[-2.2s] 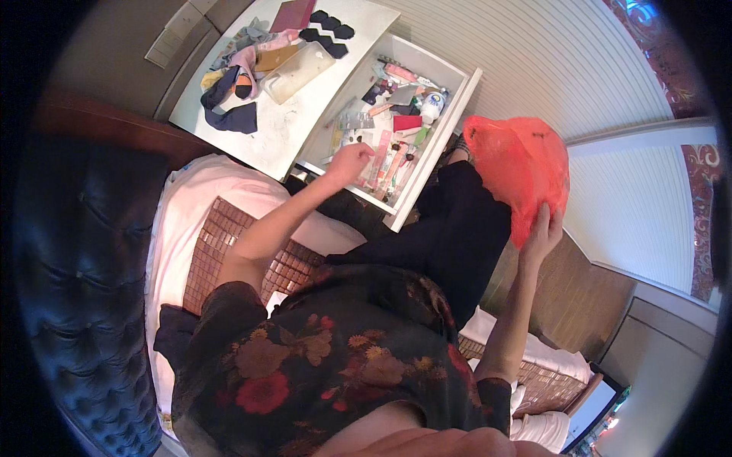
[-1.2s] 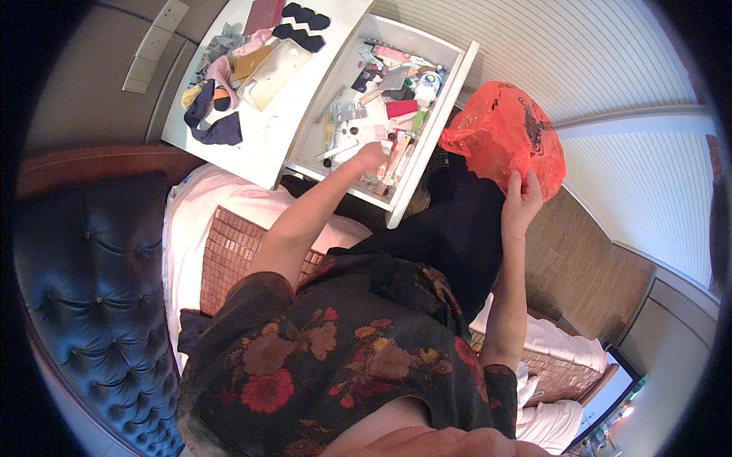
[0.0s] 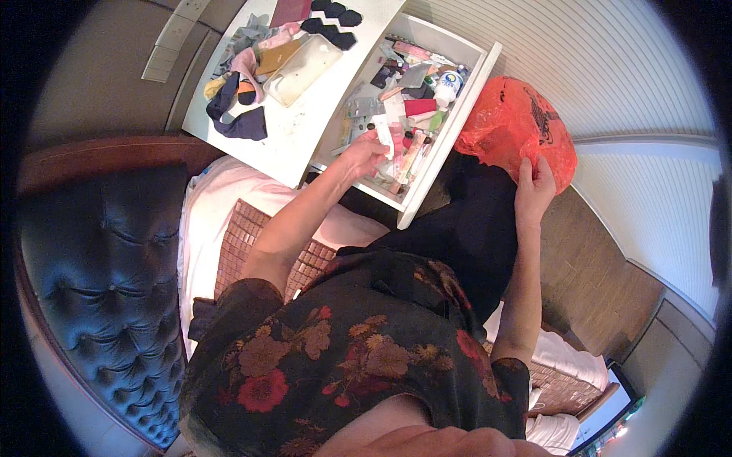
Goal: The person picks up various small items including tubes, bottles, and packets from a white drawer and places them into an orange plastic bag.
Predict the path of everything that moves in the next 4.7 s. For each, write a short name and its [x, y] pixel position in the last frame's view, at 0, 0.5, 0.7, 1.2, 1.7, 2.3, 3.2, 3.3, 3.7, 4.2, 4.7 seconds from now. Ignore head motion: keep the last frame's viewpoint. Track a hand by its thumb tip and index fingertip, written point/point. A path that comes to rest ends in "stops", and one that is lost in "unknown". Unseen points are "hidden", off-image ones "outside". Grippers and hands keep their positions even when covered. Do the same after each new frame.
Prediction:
orange plastic bag: [518, 131] [520, 136] [520, 138] [524, 149] [524, 147] [521, 151] [532, 270] [523, 261] [516, 256] [531, 256] [504, 267]
small white tube: [384, 136] [359, 121] [353, 121] [364, 123] [378, 125] [386, 125] [502, 246] [483, 227] [488, 229] hidden hidden
pink and white nozzle tube: hidden hidden hidden hidden [390, 145] [401, 144] [498, 274] [494, 244] [504, 260] [517, 284] [531, 316]
left hand: [391, 147]/[398, 131] [363, 134]/[365, 127] [358, 132]/[357, 132] [373, 174]/[367, 162] [391, 138]/[397, 133] [398, 134]/[410, 128] [493, 276]/[509, 259] [490, 254]/[509, 236] [481, 239]/[491, 222] [487, 255]/[484, 273] [498, 311]/[494, 312]
right hand: [528, 159]/[530, 165] [531, 162]/[532, 165] [533, 165]/[532, 167] [543, 177]/[542, 175] [541, 175]/[540, 179] [539, 164]/[535, 162] [598, 358]/[610, 336] [602, 322]/[608, 290] [592, 309]/[599, 281] [585, 310]/[596, 285] [547, 315]/[531, 310]

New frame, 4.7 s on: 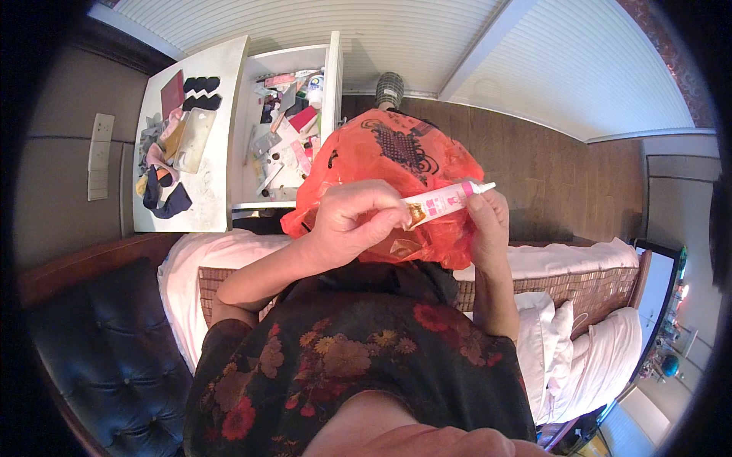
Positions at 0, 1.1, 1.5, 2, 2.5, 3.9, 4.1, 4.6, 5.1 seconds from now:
orange plastic bag: [387, 177] [369, 150] [378, 172] [335, 164] [328, 168] [376, 184] [377, 184] [381, 183] [450, 204]
pink and white nozzle tube: [444, 202] [394, 175] [336, 209] [299, 224] [317, 210] [291, 139] [294, 140] [305, 139] [174, 260]
left hand: [396, 213]/[397, 217] [361, 201]/[375, 202] [339, 152]/[331, 174] [333, 167]/[322, 190] [344, 191]/[350, 182] [297, 116]/[316, 118] [301, 118]/[320, 118] [304, 123]/[319, 130] [250, 282]/[273, 232]
right hand: [466, 194]/[448, 202] [422, 166]/[408, 162] [387, 216]/[364, 205] [346, 251]/[337, 240] [354, 237]/[336, 222] [463, 139]/[440, 121] [466, 141]/[442, 122] [463, 133]/[439, 112] [530, 226]/[517, 196]

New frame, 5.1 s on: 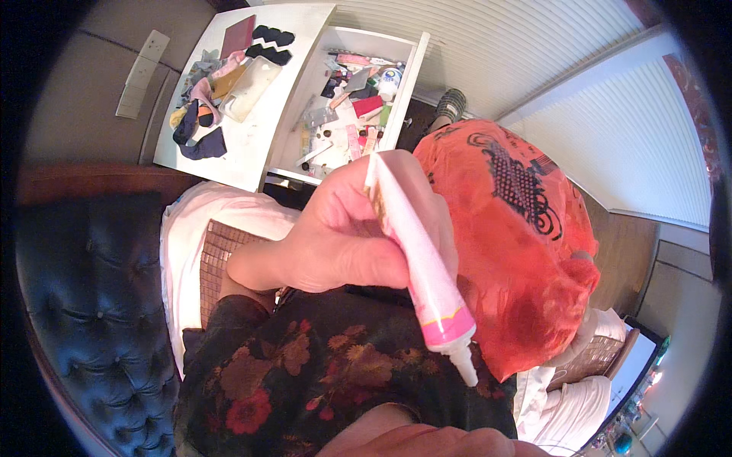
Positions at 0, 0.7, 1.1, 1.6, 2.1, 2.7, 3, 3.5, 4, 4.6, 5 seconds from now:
orange plastic bag: [515, 240] [508, 240] [488, 225] [450, 207] [452, 204] [477, 225] [469, 232] [436, 196] [430, 187] [448, 182] [485, 209]
small white tube: hidden hidden hidden [402, 193] [394, 208] [410, 222] [401, 211] [389, 196] [387, 193] hidden hidden
pink and white nozzle tube: [421, 263] [466, 235] [457, 211] [471, 207] [467, 232] [239, 141] [231, 141] stops
white bottle with blue label: [389, 82] [389, 82] [389, 82] [389, 82] [389, 82] [389, 82] [389, 82] [389, 82] [377, 77] [408, 147] [465, 202]
left hand: [390, 286]/[420, 232] [446, 246]/[444, 226] [452, 216]/[444, 206] [463, 204]/[459, 203] [468, 234]/[461, 227] [241, 147]/[247, 143] [234, 148]/[242, 141] [333, 115]/[340, 118] [383, 80]/[374, 79] [383, 146]/[417, 126] [459, 212]/[471, 193]
right hand: [576, 279]/[573, 250] [576, 270]/[571, 248] [566, 243]/[557, 214] [503, 231]/[502, 210] [514, 232]/[508, 218] [559, 260]/[544, 236] [554, 265]/[540, 242] [510, 211]/[500, 194] [489, 204]/[488, 199] [510, 197]/[508, 186] [590, 268]/[593, 241]

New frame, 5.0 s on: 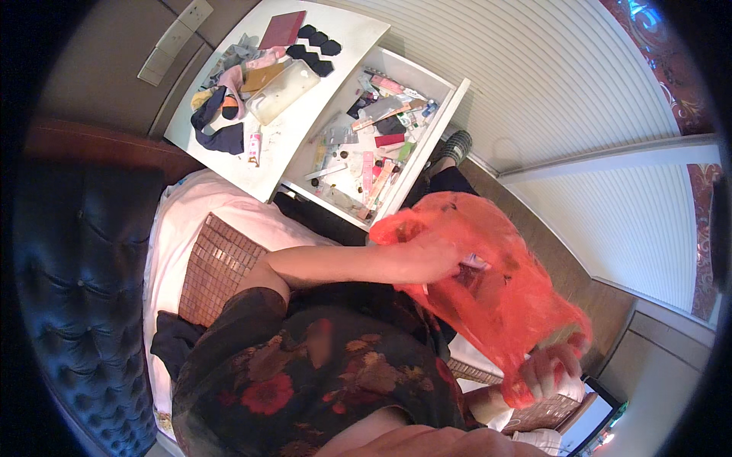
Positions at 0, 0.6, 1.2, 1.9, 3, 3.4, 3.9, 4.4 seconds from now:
orange plastic bag: [486, 280] [445, 251] [447, 255] [459, 249] stops
white bottle with blue label: [469, 267] [446, 289] [450, 289] stops
silver foil packet: [382, 107] [388, 105] [369, 130] [502, 244] [441, 238] stops
long peach box: [380, 183] [380, 183] [380, 183] hidden [366, 171] [364, 176] [362, 184] [362, 184]
green and white sock: [404, 151] [404, 151] [404, 151] [404, 151] [404, 151] [404, 151] [395, 150] [352, 132]
small red envelope: [389, 141] [389, 141] [389, 141] [389, 141] [389, 141] [389, 141] [381, 144] [365, 150]
left hand: [461, 276]/[476, 259] [389, 109]/[385, 101] [372, 126]/[380, 128] [471, 251]/[488, 232] [377, 163]/[388, 163] [380, 185]/[375, 185] [382, 142]/[381, 144] [358, 146]/[367, 140]
right hand: [564, 351]/[573, 331] [498, 250]/[503, 233] [500, 248]/[504, 233] [503, 249]/[506, 233] [503, 247]/[507, 234] [502, 247]/[506, 233] [502, 247]/[507, 235] [503, 247]/[510, 238]

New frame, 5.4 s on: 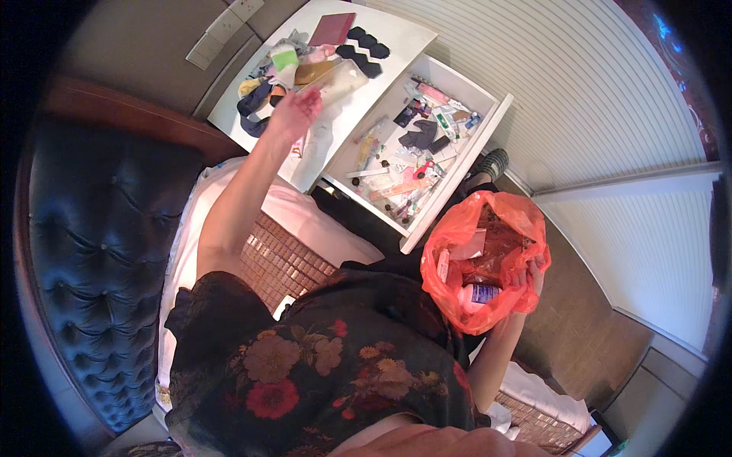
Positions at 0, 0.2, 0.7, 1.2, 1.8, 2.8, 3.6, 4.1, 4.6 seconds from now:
small white tube: [443, 265] [443, 266] [442, 265] [442, 267] [442, 268] [436, 278] [436, 286] stops
green and white sock: [285, 64] [314, 69] stops
small red envelope: [309, 101] [350, 113] [369, 134] [381, 147] [389, 161] [291, 61] [394, 107] [437, 133] [424, 171]
dark grey sock: [419, 135] [419, 135] [419, 135] [419, 135] [419, 135] [312, 60] [294, 71] stops
small black box: [439, 144] [439, 144] [439, 144] [439, 144] [439, 144] [439, 144] [434, 141] [398, 205] [398, 205]
left hand: [301, 92]/[315, 86] [340, 113]/[345, 99] [378, 127]/[388, 125] [384, 130]/[405, 140] [393, 164]/[391, 169] [306, 62]/[307, 60] [435, 153]/[430, 148] [433, 139]/[435, 134] [417, 173]/[423, 160]

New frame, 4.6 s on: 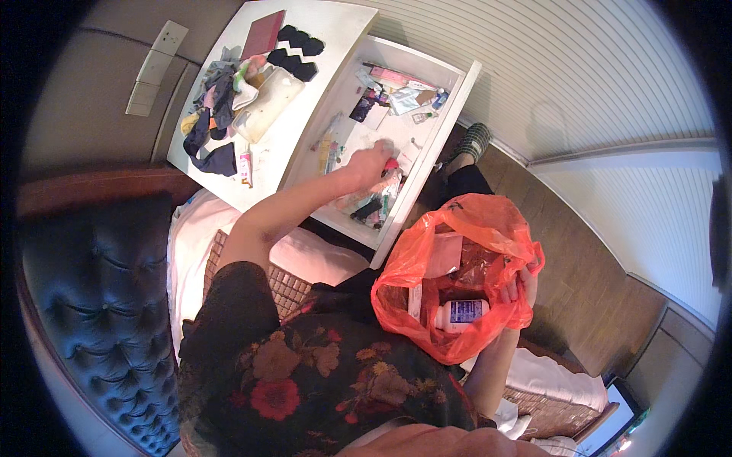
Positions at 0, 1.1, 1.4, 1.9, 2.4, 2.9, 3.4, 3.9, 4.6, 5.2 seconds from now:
small white tube: [414, 302] [415, 300] [417, 293] [420, 288] [419, 293] [416, 301] [415, 303] [416, 305] [418, 295] [419, 290]
small red envelope: [391, 166] [389, 143] [402, 158] [429, 190] [459, 231] hidden hidden hidden hidden hidden
silver foil packet: hidden [363, 132] [371, 142] [442, 216] [464, 244] [454, 246] [453, 247] [452, 245] [459, 240] [461, 239]
left hand: [385, 169]/[389, 153] [385, 147]/[384, 137] [378, 129]/[400, 139] [451, 239]/[468, 244] [449, 168]/[459, 168] [398, 132]/[394, 125] [364, 109]/[365, 91] [377, 141]/[362, 116] [376, 138]/[347, 127] [377, 139]/[352, 129]

